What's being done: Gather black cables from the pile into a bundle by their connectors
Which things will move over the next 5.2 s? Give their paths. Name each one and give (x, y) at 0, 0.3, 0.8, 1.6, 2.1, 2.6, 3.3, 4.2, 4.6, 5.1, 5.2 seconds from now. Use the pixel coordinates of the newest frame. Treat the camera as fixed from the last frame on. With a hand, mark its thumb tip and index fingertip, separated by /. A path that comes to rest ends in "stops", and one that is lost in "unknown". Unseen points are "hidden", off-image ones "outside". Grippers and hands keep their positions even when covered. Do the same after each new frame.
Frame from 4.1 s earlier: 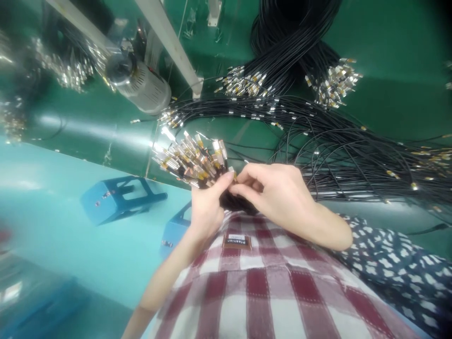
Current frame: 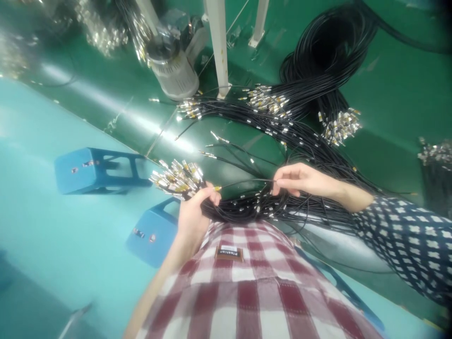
bundle of black cables with metal connectors: (215, 205) (216, 206) (216, 202) (215, 197) (214, 199) (214, 200) (213, 200) (209, 195) (214, 201) (211, 202) (210, 200)
black cable with metal connector: (247, 181) (252, 188) (250, 193) (241, 198) (240, 199) (236, 198) (234, 200) hidden hidden hidden hidden
right hand: (275, 184)/(275, 190) (281, 193)/(283, 195) (272, 184)/(265, 186) (242, 201)/(250, 203) (245, 201)/(247, 208) (238, 200)/(239, 208) (235, 202)/(241, 214) (224, 186)/(226, 197) (250, 161)/(254, 162) (238, 167)/(239, 170) (242, 190)/(243, 193)

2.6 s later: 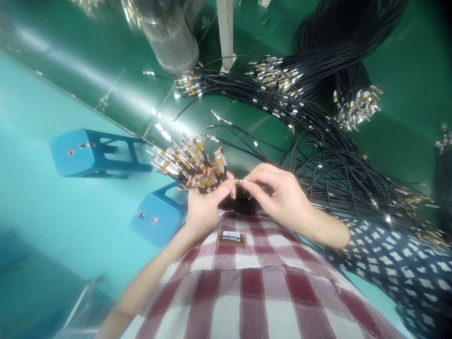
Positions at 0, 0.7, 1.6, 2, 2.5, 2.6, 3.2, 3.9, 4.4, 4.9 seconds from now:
black cable with metal connector: (231, 145) (231, 145) (231, 145) (231, 145) (225, 139) (227, 139) (224, 144) (247, 176) (247, 179) (238, 170)
left hand: (234, 183)/(230, 193) (232, 186)/(228, 194) (218, 169)/(221, 162) (213, 170)/(214, 176) (210, 166)/(213, 158) (211, 166)/(214, 157) (213, 176)/(214, 177) (219, 172)/(221, 167) (226, 168)/(224, 170) (228, 164)/(226, 176)
right hand: (243, 184)/(243, 193) (239, 186)/(244, 200) (227, 170)/(229, 182) (254, 145)/(257, 147) (242, 150)/(242, 154) (246, 174)/(246, 178) (227, 148)/(229, 148) (256, 185)/(259, 189) (257, 187)/(259, 192) (237, 173)/(235, 182)

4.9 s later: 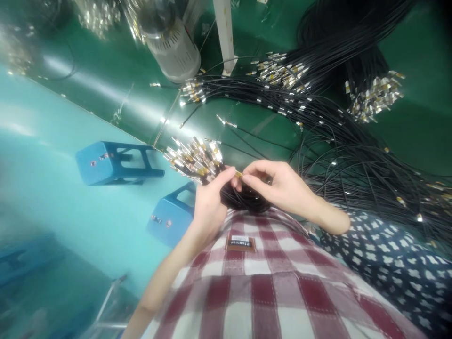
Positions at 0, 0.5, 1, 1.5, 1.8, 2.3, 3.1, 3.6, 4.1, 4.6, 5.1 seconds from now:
left hand: (234, 169)/(233, 181) (232, 167)/(233, 179) (240, 171)/(239, 175) (237, 173)/(237, 174) (236, 173)/(235, 176) (233, 169)/(234, 173) (234, 171)/(233, 177) (235, 173)/(232, 176) (232, 173)/(230, 175) (235, 173)/(234, 180) (229, 169)/(229, 172)
right hand: (244, 178)/(242, 186) (247, 178)/(249, 184) (248, 172)/(251, 185) (240, 183)/(247, 190) (242, 183)/(245, 191) (242, 179)/(248, 187) (243, 179)/(248, 176) (250, 173)/(247, 181) (251, 179)/(249, 184) (241, 177)/(244, 187) (254, 175)/(252, 183)

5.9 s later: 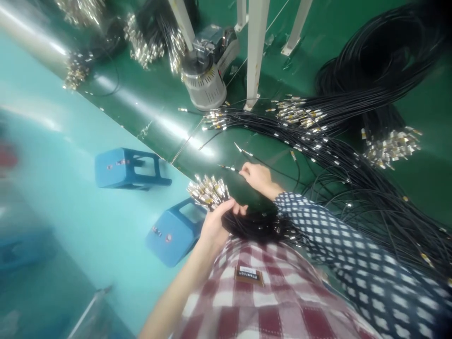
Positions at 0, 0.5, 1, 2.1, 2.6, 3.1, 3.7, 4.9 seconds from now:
bundle of black cables with metal connectors: (233, 218) (242, 222) (246, 223) (244, 220) (240, 215) (236, 213) (247, 222) (247, 221)
black cable with metal connector: (239, 171) (273, 211) (265, 212) (269, 212) hidden hidden hidden hidden
black cable with metal connector: (249, 158) (249, 158) (249, 158) (249, 158) (249, 158) (256, 173) (271, 216) (265, 208)
left hand: (234, 200)/(234, 208) (248, 201)/(247, 206) (255, 204)/(253, 218) (250, 200)/(245, 211) (249, 201)/(249, 199) (239, 195)/(238, 205) (254, 200)/(250, 216) (259, 204)/(255, 219)
right hand: (240, 174)/(242, 176) (286, 220)/(290, 223) (268, 216)/(264, 220) (288, 226)/(285, 222) (252, 203)/(252, 212) (265, 186)/(264, 185) (277, 221)/(275, 216) (264, 210)/(264, 218)

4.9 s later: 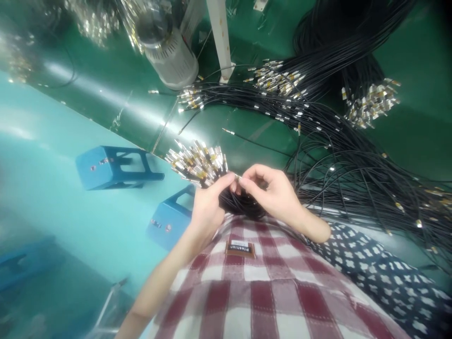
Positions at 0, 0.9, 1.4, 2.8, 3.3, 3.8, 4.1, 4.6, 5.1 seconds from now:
bundle of black cables with metal connectors: (225, 193) (224, 190) (223, 192) (225, 194) (225, 194) (223, 189) (221, 188) (218, 187) (229, 186)
black cable with metal connector: (240, 177) (239, 178) (242, 180) (244, 184) (241, 183) (252, 170) hidden hidden hidden
black cable with metal connector: (249, 140) (249, 140) (249, 140) (249, 140) (249, 140) (249, 140) (249, 140) (245, 149) (257, 173)
left hand: (235, 175)/(232, 189) (233, 171)/(230, 183) (231, 174)/(231, 180) (236, 177)/(231, 187) (239, 178)/(234, 188) (229, 170)/(231, 170) (229, 174)/(229, 172) (221, 168)/(221, 172) (239, 166)/(236, 173)
right hand: (240, 180)/(242, 189) (244, 180)/(243, 192) (244, 184)/(242, 187) (243, 185)/(245, 196) (243, 184)/(245, 194) (256, 179)/(255, 193) (231, 171)/(234, 185) (249, 154)/(252, 158) (267, 180)/(270, 182)

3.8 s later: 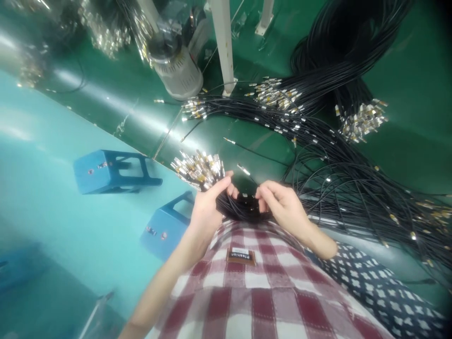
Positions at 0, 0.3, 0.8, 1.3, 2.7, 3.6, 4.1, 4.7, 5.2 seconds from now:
bundle of black cables with metal connectors: (225, 198) (222, 196) (219, 195) (230, 195) (231, 181) (234, 184) (239, 183) (240, 188) (237, 186)
black cable with metal connector: (249, 150) (249, 150) (245, 159) (258, 183) hidden hidden hidden hidden hidden
black cable with metal connector: hidden hidden hidden hidden hidden (308, 163) (264, 172) (261, 183) (257, 176)
left hand: (231, 179)/(233, 179) (231, 183)/(230, 181) (223, 177)/(223, 181) (240, 175)/(237, 182) (241, 168)/(239, 165) (240, 167)/(236, 172) (253, 171)/(247, 176) (255, 172)/(248, 174) (250, 172)/(247, 174)
right hand: (256, 189)/(255, 202) (232, 180)/(235, 194) (249, 164)/(252, 168) (266, 189)/(269, 191) (246, 177)/(246, 189) (301, 158)/(296, 171) (265, 184)/(265, 190) (263, 188)/(261, 197) (263, 181)/(259, 185)

